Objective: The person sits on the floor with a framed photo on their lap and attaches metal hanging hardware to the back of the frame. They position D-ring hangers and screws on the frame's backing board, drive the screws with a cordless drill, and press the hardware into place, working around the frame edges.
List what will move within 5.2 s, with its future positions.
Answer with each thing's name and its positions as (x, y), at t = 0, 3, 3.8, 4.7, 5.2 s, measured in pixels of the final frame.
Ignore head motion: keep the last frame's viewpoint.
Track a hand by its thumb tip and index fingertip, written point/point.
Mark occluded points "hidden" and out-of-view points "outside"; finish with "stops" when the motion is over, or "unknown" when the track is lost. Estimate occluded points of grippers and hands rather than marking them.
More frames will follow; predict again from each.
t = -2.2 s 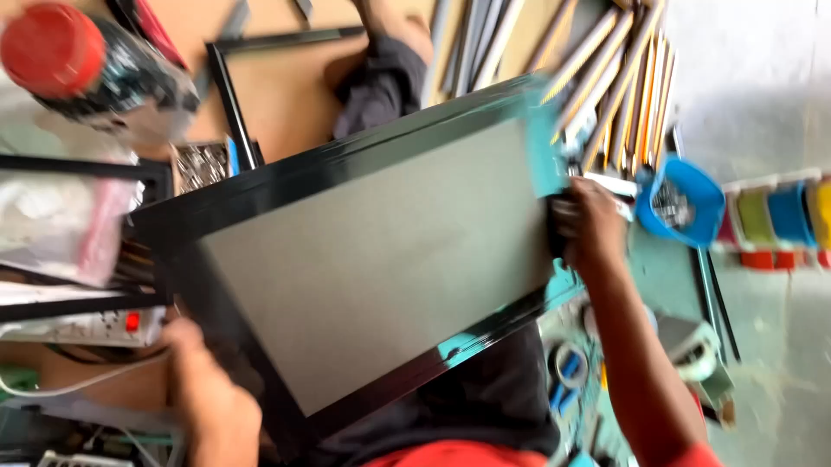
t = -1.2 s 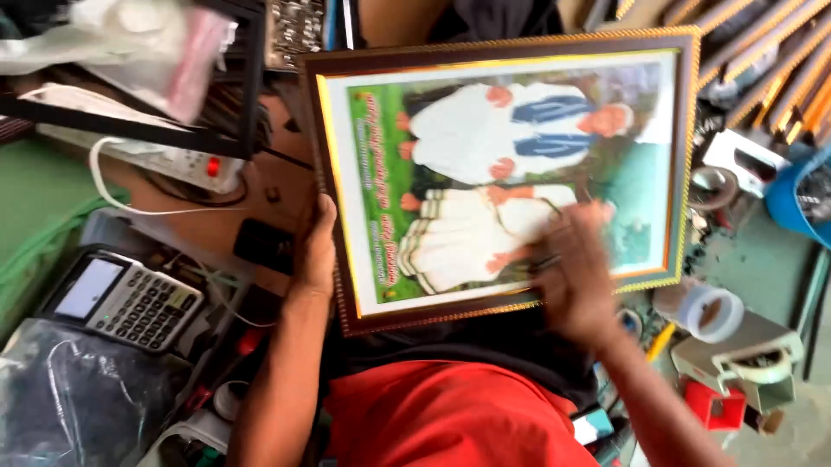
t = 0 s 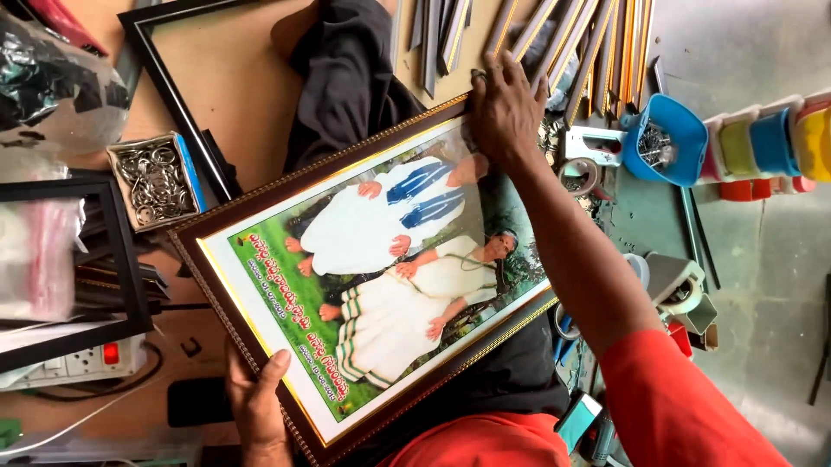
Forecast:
framed photo with grey backing: (383, 266) (407, 315) (401, 308) (379, 362) (394, 356)
dark wiping cloth: (483, 110) (527, 371) stops
clear plastic jar: (634, 270) (620, 294) (678, 252) stops
small black round bumper: hidden hidden hidden (567, 266) (482, 249)
left hand: (283, 357)/(254, 318) (380, 330)/(368, 298) (433, 325)/(414, 291) (506, 270)/(486, 208) (480, 241)/(493, 219)
right hand: (474, 96)/(472, 81) (640, 315)/(637, 315) (609, 276)/(610, 272) (566, 271)/(574, 262) (489, 263)/(499, 242)

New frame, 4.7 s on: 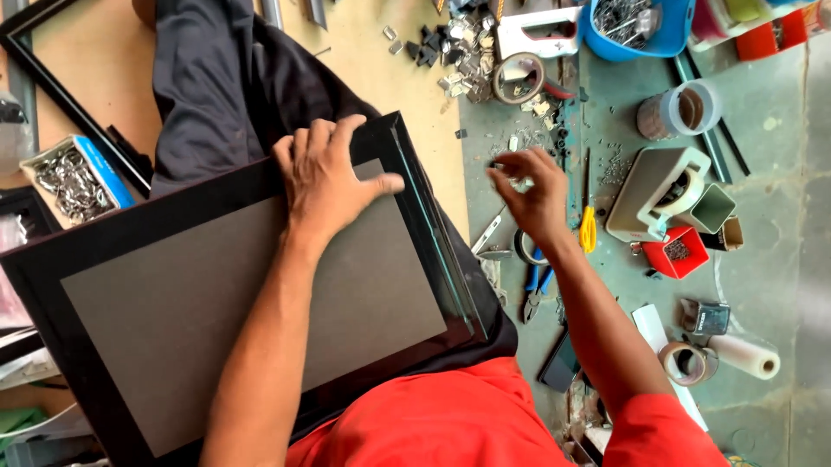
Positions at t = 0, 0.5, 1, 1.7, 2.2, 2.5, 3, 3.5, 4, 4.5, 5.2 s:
framed photo with grey backing: (253, 305) (253, 296) (292, 260) (296, 255) (279, 271) (270, 282) (232, 310) (220, 317) (230, 315) (298, 266) (235, 313)
cordless drill: (619, 349) (619, 349) (619, 349) (619, 349) (619, 349) (619, 349) (619, 349) (619, 349) (619, 349) (619, 349) (603, 355)
small black round bumper: (499, 166) (373, 167) (375, 163) (375, 163) (375, 163) (375, 163) (361, 169) (363, 166) (363, 165) (374, 168) (362, 171)
small metal screw: hidden hidden hidden hidden hidden hidden (447, 183) (367, 163) (365, 164) (381, 167) (368, 169)
left hand: (402, 185)/(360, 119) (356, 159)/(362, 130) (392, 192)/(373, 137) (395, 187)/(376, 140) (390, 192)/(374, 138) (391, 189)/(377, 135) (368, 178)/(360, 160) (369, 175)/(356, 157) (370, 176)/(357, 158) (365, 195)/(362, 180) (369, 177)/(359, 164)
right hand: (493, 172)/(498, 160) (374, 181)/(377, 155) (609, 179)/(613, 177) (558, 201)/(566, 200) (551, 201)/(558, 197) (556, 203)/(560, 202) (466, 154)/(465, 155) (375, 165)/(378, 159) (368, 160)/(383, 157) (642, 318)/(664, 310) (624, 380)/(628, 342)

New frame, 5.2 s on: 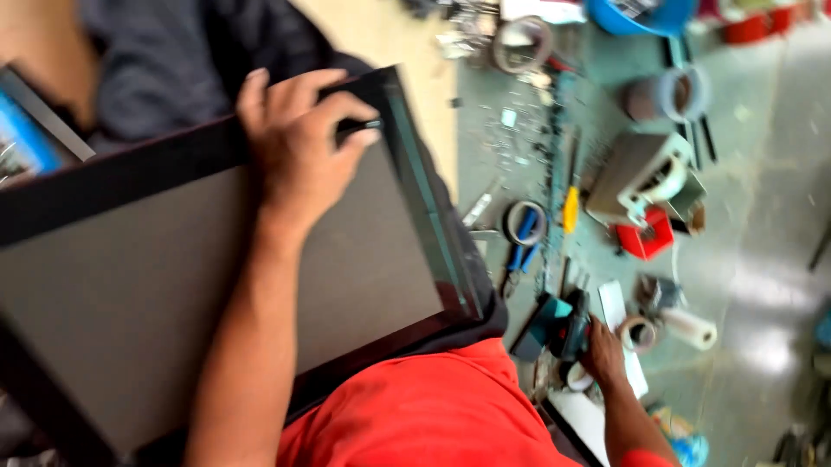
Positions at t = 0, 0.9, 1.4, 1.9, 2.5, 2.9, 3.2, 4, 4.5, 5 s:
framed photo with grey backing: (214, 288) (189, 293) (192, 272) (190, 269) (191, 268) (191, 267) (194, 268) stops
cordless drill: (574, 327) (520, 135) (473, 104) (491, 102) (478, 101) (473, 100) (464, 100) (465, 102) (461, 104) (465, 112)
small metal screw: (374, 125) (350, 118) (345, 110) (348, 105) (349, 106) (347, 105) stops
right hand: (582, 347)/(590, 313) (542, 171)/(530, 145) (495, 152)/(490, 119) (519, 159)/(508, 124) (502, 154)/(498, 120) (494, 152)/(490, 115) (483, 149)/(479, 111) (491, 144)/(484, 108) (489, 149)/(475, 100) (498, 153)/(475, 99)

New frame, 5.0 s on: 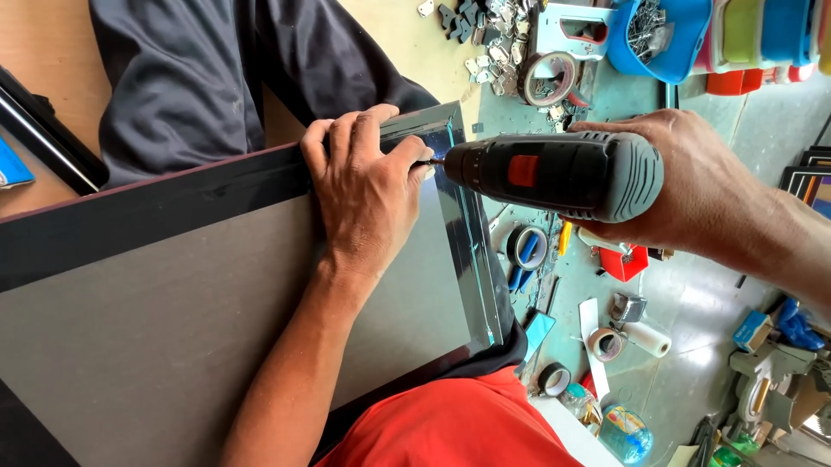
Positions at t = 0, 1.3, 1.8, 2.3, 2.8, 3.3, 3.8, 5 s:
framed photo with grey backing: (234, 318) (318, 280) (291, 273) (279, 266) (279, 263) (310, 268) (310, 268) (344, 250)
cordless drill: (548, 175) (551, 299) (524, 264) (514, 266) stops
small black round bumper: (419, 163) hidden hidden hidden hidden (261, 21) stops
small black round bumper: hidden hidden hidden hidden hidden (575, 180) (570, 176) (464, 218)
small metal screw: (427, 162) hidden hidden hidden hidden hidden (228, 9) (228, 9)
left hand: (430, 172)/(425, 152) (413, 137)/(389, 84) (323, 105)/(283, 55) (319, 82)/(284, 30) (315, 72)/(272, 11) (369, 114)/(361, 63) (463, 182)/(459, 143) (511, 255)/(513, 187)
right hand: (577, 223)/(557, 161) (568, 321)/(586, 305) (544, 307)/(574, 278) (585, 222)/(597, 212) (581, 193)/(586, 186) (592, 191)/(586, 175) (584, 177)/(576, 177) (672, 221)/(675, 214)

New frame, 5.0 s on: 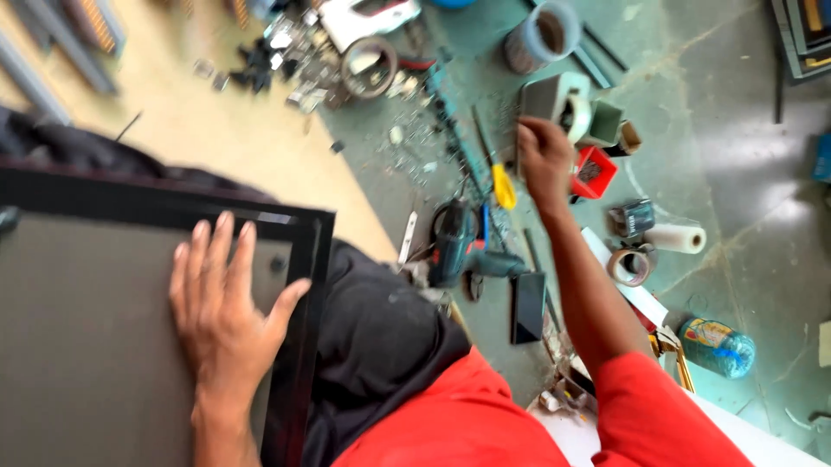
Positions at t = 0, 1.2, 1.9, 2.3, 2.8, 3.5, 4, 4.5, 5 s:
framed photo with grey backing: (110, 376) (122, 367) (122, 367) (122, 367) (104, 389) (77, 421) (55, 430) stops
small black round bumper: (278, 265) (278, 265) (278, 265) (278, 265) (278, 265) (256, 268) (257, 260) (261, 251) (263, 256)
small metal screw: hidden hidden hidden hidden hidden hidden (443, 208) (246, 260) (246, 263)
black smartphone: (527, 307) (536, 290) (528, 292) (527, 292) (504, 313) stops
left hand: (303, 282)/(247, 228) (309, 279)/(261, 232) (309, 287)/(262, 238) (308, 287)/(261, 238) (302, 284)/(251, 237) (252, 288)/(236, 273) (241, 282)/(225, 270) (244, 276)/(221, 264) (246, 276)/(226, 260)
right hand: (524, 128)/(525, 119) (516, 308)/(558, 293) (510, 308)/(548, 293) (509, 307)/(547, 293) (599, 174)/(603, 171) (587, 172)/(582, 169) (457, 187)/(454, 181) (251, 259)/(256, 255) (245, 260)/(260, 255)

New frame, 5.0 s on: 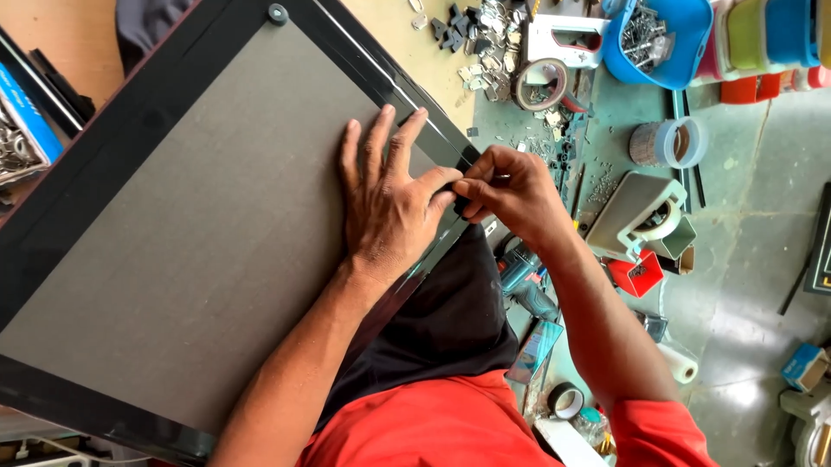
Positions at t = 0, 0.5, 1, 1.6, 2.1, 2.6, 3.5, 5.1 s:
framed photo with grey backing: (227, 221) (227, 221) (227, 221) (227, 221) (227, 221) (227, 221) (227, 221) (255, 266)
cordless drill: (518, 267) (518, 267) (523, 262) (629, 241) (610, 210) (599, 224) (588, 230) (521, 258)
left hand: (450, 197)/(451, 175) (452, 198)/(450, 184) (453, 198)/(450, 182) (451, 196)/(447, 195) (448, 189)/(446, 196) (451, 193)/(448, 195) (452, 191)/(447, 196) (475, 211)/(464, 119)
right hand: (460, 183)/(468, 187) (550, 238)/(558, 232) (522, 294)/(547, 255) (605, 286)/(599, 263) (583, 252)/(575, 215) (579, 263)/(574, 222) (574, 264)/(568, 215) (542, 292)/(557, 269)

